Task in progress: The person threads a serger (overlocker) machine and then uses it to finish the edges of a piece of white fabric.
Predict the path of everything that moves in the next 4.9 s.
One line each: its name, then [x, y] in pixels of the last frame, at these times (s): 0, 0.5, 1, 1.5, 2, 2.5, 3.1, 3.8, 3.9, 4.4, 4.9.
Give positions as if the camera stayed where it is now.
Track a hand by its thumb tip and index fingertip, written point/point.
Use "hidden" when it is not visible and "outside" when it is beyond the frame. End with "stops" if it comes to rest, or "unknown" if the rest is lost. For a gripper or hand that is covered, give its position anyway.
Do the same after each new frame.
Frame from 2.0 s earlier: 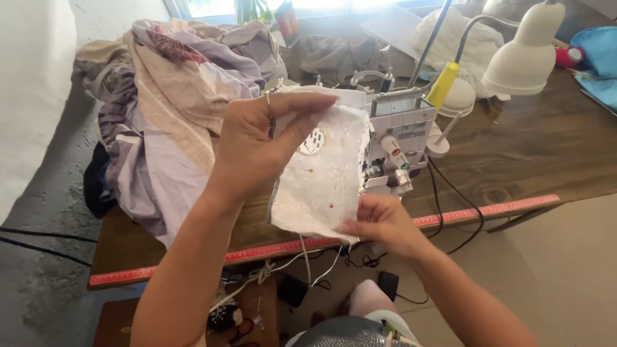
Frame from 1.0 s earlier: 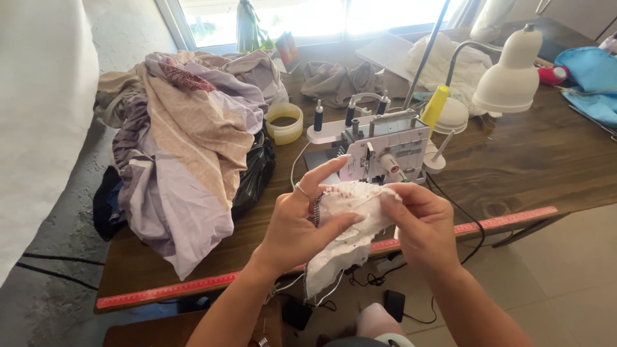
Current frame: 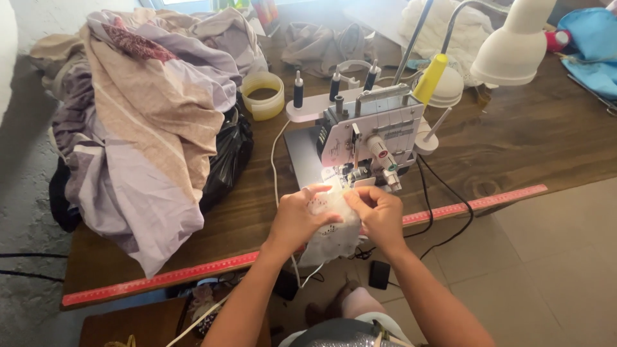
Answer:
white lace-trimmed fabric piece: [334, 225] [343, 222] [346, 210] [351, 214] [350, 212] [317, 203] [338, 217] [330, 223] [330, 224] [339, 225] [345, 222]
left hand: [341, 219]/[330, 190] [334, 203]/[337, 200] [340, 225]/[351, 205] [338, 234]/[352, 209] [342, 222]/[351, 208] [347, 222]/[348, 212] [319, 220]/[323, 185] [322, 209]/[313, 192] [320, 208]/[311, 197] [343, 200]/[328, 198] [337, 199]/[335, 196]
right hand: [346, 194]/[348, 198] [352, 202]/[358, 200] [374, 172]/[376, 172] [309, 129]/[313, 112] [310, 134]/[302, 108] [312, 158]/[318, 164] [347, 204]/[354, 197] [352, 201]/[356, 197] [352, 201]/[356, 196] [352, 197]/[356, 197] [348, 192]/[350, 192]

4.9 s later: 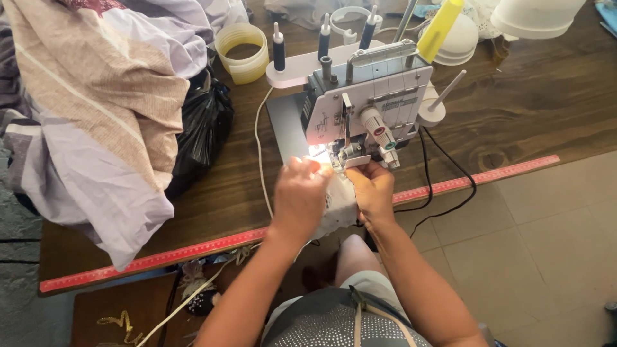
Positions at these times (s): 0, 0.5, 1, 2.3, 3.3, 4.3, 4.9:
left hand: [330, 177]/[328, 174] [325, 204]/[333, 186] [320, 207]/[336, 179] [351, 219]/[344, 183] [347, 210]/[344, 175] [334, 208]/[331, 177] [333, 205]/[327, 171]
right hand: [343, 169]/[345, 170] [342, 188]/[351, 179] [340, 192]/[343, 183] [325, 123]/[316, 114] [298, 60]/[295, 58] [344, 223]/[346, 214] [346, 234]/[354, 240]

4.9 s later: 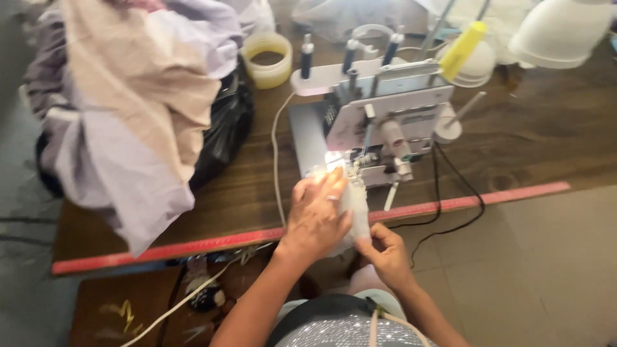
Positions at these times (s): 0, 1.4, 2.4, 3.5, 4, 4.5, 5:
white lace-trimmed fabric piece: [355, 212] [349, 228] [341, 196] [379, 205] stops
left hand: [349, 210]/[345, 176] [363, 202]/[341, 166] [384, 251]/[366, 199] [428, 172]/[427, 146] [567, 31]/[553, 28] [600, 8]/[583, 25] outside/[608, 35]
right hand: [357, 240]/[365, 247] [360, 237]/[355, 239] [367, 248]/[361, 240] outside outside outside outside

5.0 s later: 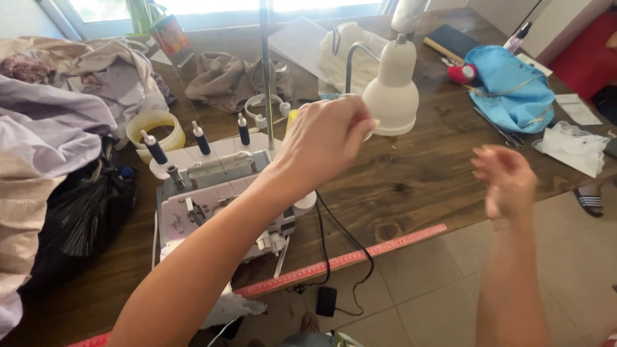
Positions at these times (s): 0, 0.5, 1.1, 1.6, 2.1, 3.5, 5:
tangled black thread bundle: hidden hidden [378, 116] [347, 41] [324, 104] outside [310, 80]
left hand: [370, 122]/[361, 132] [375, 114]/[366, 122] [287, 43]/[301, 46] [277, 29]/[285, 39] [285, 28]/[290, 31] [274, 8]/[285, 37] [298, 38]/[305, 29]
right hand: [485, 152]/[492, 149] [422, 126]/[414, 137] outside [319, 7]/[327, 17] [322, 32]/[331, 41] outside [322, 8]/[319, 21]

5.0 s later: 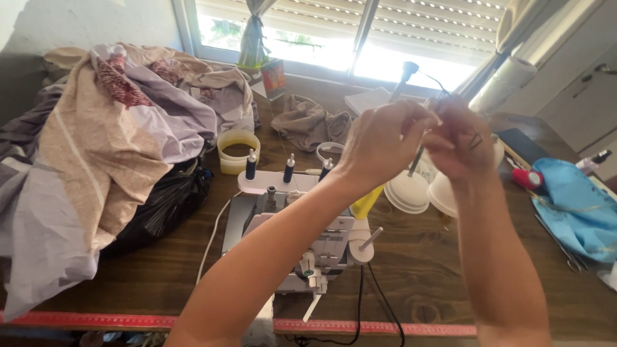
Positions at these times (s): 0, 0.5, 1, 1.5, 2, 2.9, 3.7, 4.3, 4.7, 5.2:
tangled black thread bundle: [418, 156] [421, 262] [410, 285] [386, 315] [372, 306] [344, 262] [360, 277] [367, 324] stops
left hand: [429, 124]/[433, 118] [411, 246]/[408, 222] [407, 298]/[402, 289] [379, 321]/[383, 327] outside/[366, 329] outside [282, 344]/[289, 336] [365, 321]/[368, 312] [359, 317]/[361, 319] [350, 316]/[354, 318]
right hand: [444, 103]/[439, 112] [424, 253]/[420, 260] [426, 268]/[417, 268] [413, 285]/[402, 286] [372, 329]/[369, 318] [338, 270]/[347, 265] [354, 286]/[362, 284] [364, 342]/[370, 340] [377, 324]/[377, 314] [395, 314]/[393, 314]

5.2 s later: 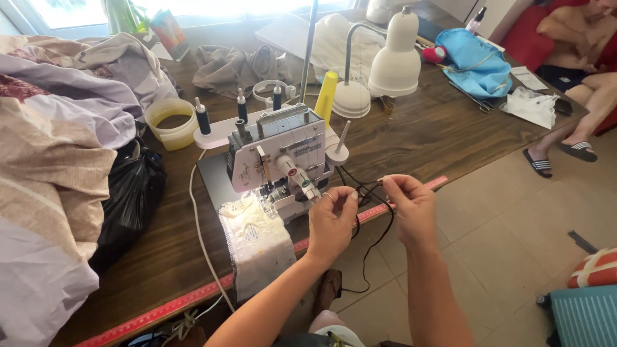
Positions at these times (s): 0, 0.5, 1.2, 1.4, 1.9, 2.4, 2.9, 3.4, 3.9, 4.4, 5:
white lace-trimmed fabric piece: [256, 241] [256, 241] [256, 241] [256, 241] [256, 241] [256, 241] [261, 228] [264, 228] stops
tangled black thread bundle: [365, 195] [365, 202] [377, 220] [369, 225] [375, 191] [407, 193] [407, 201] [395, 194] [404, 187] [403, 148] [391, 124]
left hand: [353, 196]/[357, 197] [357, 210]/[359, 211] [357, 226]/[360, 224] [339, 279]/[340, 281] outside outside [283, 244]/[249, 214] [286, 244]/[257, 214] [287, 237]/[255, 206] [285, 233]/[252, 200] [289, 234]/[251, 197]
right hand: [385, 179]/[383, 180] [377, 188]/[373, 185] [404, 235]/[400, 232] [387, 247]/[382, 248] [383, 210]/[391, 213] [416, 209]/[422, 212] [409, 216]/[415, 219] [399, 212]/[405, 216] [401, 205]/[408, 207] [404, 161]/[409, 170] [393, 143]/[397, 149]

